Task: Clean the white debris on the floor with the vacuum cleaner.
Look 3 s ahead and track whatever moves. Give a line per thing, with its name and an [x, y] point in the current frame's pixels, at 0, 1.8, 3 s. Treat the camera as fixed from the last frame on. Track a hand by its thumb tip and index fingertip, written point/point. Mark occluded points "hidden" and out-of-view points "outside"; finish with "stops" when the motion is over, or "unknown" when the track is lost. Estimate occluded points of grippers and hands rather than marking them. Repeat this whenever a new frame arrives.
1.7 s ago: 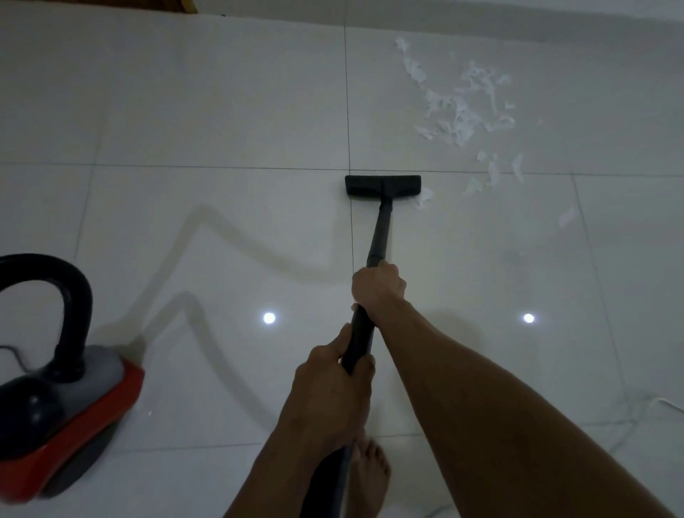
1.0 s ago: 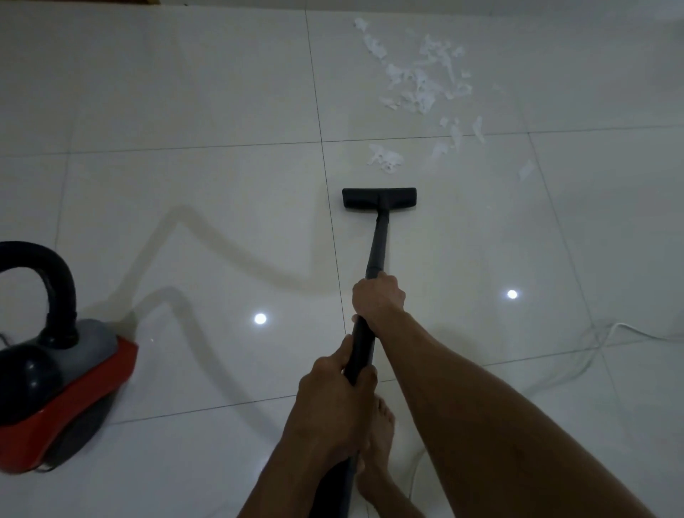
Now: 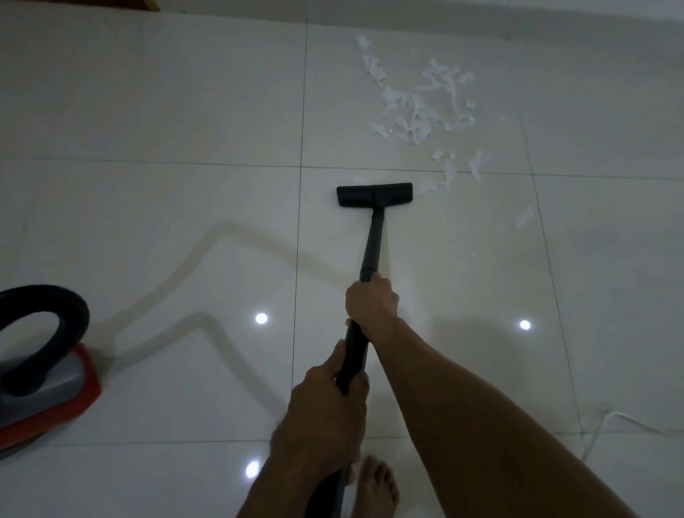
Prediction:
black vacuum wand with floor nozzle: [367, 282] [349, 68] [331, 30]
left hand: [361, 363]/[348, 330] [347, 86]/[337, 81] [328, 35]/[326, 35]
right hand: [363, 287]/[370, 281] [348, 79]/[352, 87] [330, 36]/[336, 46]

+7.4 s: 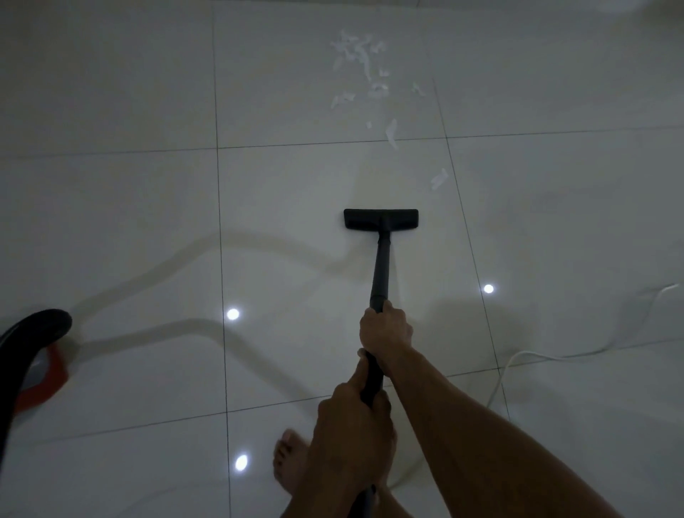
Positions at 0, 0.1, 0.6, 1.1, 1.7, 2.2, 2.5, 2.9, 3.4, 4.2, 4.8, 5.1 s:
black vacuum wand with floor nozzle: [377, 310] [386, 298] [384, 208] [357, 123] [330, 70] [322, 18] outside outside outside [388, 25] [396, 80] [396, 115]
left hand: [378, 379]/[371, 344] [387, 363]/[376, 327] [397, 248]/[389, 230] [356, 139]/[349, 137] [326, 80]/[326, 86] [318, 21]/[317, 31] outside/[319, 0] outside outside [383, 23]/[382, 26] [391, 87]/[392, 86] [391, 126]/[392, 118]
right hand: [376, 310]/[382, 304] [383, 298]/[389, 294] [379, 219]/[379, 220] [355, 141]/[357, 148] [328, 87]/[336, 94] [320, 35]/[327, 43] [321, 7]/[329, 15] outside outside [382, 45]/[388, 54] [388, 99]/[389, 111] [390, 132]/[387, 142]

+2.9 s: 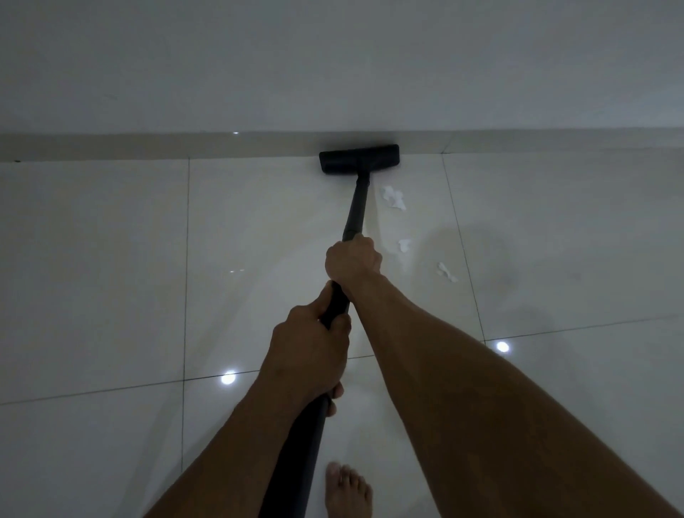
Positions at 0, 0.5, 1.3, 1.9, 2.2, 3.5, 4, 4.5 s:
black vacuum wand with floor nozzle: [348, 248] [394, 259] [434, 411] outside outside outside outside outside
left hand: [344, 309]/[341, 318] [392, 317]/[387, 313] outside/[431, 480] outside outside outside outside outside
right hand: [340, 249]/[352, 241] [386, 262]/[395, 256] [418, 395]/[425, 381] outside/[430, 502] outside unknown

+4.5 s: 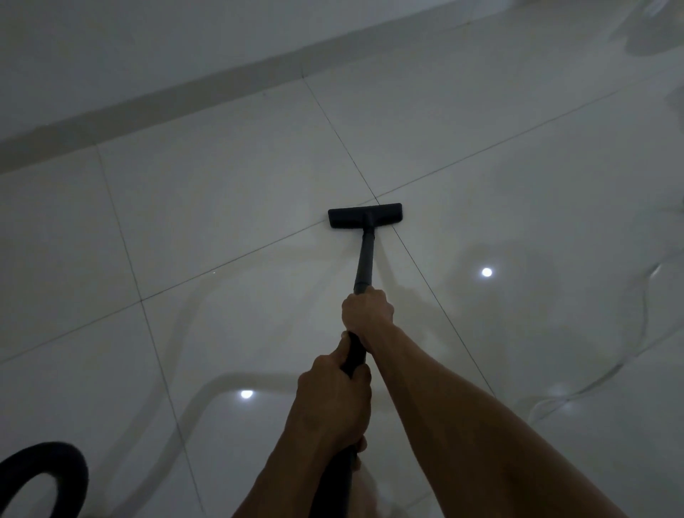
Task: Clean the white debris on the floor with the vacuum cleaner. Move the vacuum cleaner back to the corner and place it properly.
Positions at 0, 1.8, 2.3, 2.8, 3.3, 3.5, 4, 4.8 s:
black vacuum wand with floor nozzle: [361, 296] outside outside outside outside outside outside outside
left hand: [360, 352]/[359, 332] outside outside outside outside outside outside outside
right hand: [355, 301]/[357, 301] [25, 361]/[46, 372] outside outside outside outside outside outside

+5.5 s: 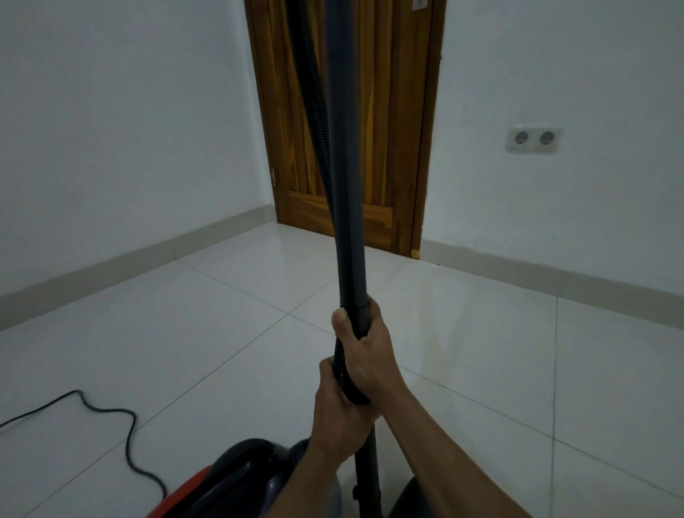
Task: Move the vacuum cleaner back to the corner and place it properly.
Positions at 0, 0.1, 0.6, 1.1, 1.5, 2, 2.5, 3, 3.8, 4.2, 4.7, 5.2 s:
black vacuum wand with floor nozzle: [354, 278] [350, 278] [357, 288] [350, 305] [342, 312] [336, 317] [342, 322] [345, 325] stops
left hand: [388, 396]/[356, 369] [391, 397]/[358, 370] [367, 416]/[348, 396] [376, 454]/[345, 389] [230, 477]/[188, 437] outside outside outside outside outside stops
right hand: [334, 314]/[346, 295] [334, 315]/[342, 300] [345, 311]/[348, 300] [330, 338]/[351, 310] [320, 341]/[347, 313] [315, 345]/[347, 314] [319, 346]/[350, 316] [322, 346]/[353, 317] [324, 347]/[357, 319] stops

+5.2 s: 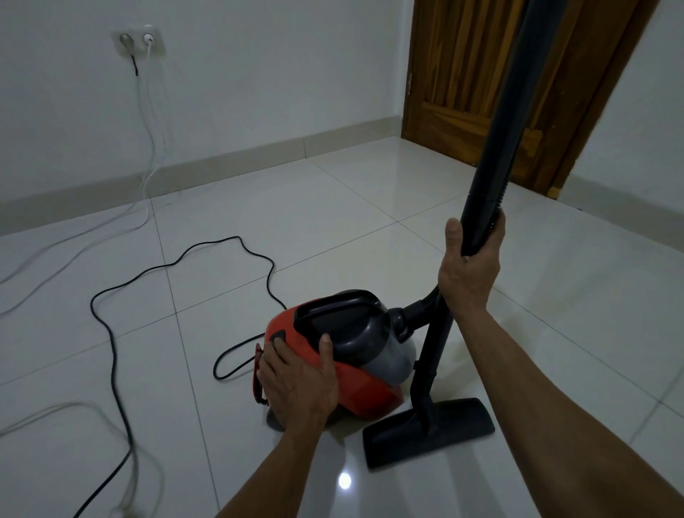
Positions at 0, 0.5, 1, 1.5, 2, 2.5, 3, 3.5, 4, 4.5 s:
black vacuum wand with floor nozzle: [482, 208] [482, 210] [480, 209] [463, 133] outside hidden outside outside outside [406, 6]
red and black canister vacuum cleaner: [336, 358] [336, 358] [328, 359] [336, 290] outside hidden outside outside outside [370, 54]
left hand: [325, 338]/[276, 338] [326, 338]/[276, 339] [358, 302]/[344, 288] [360, 227]/[349, 227] outside unknown
right hand: [455, 219]/[494, 208] [454, 219]/[495, 209] [454, 216]/[494, 206] [437, 140]/[474, 126] outside unknown

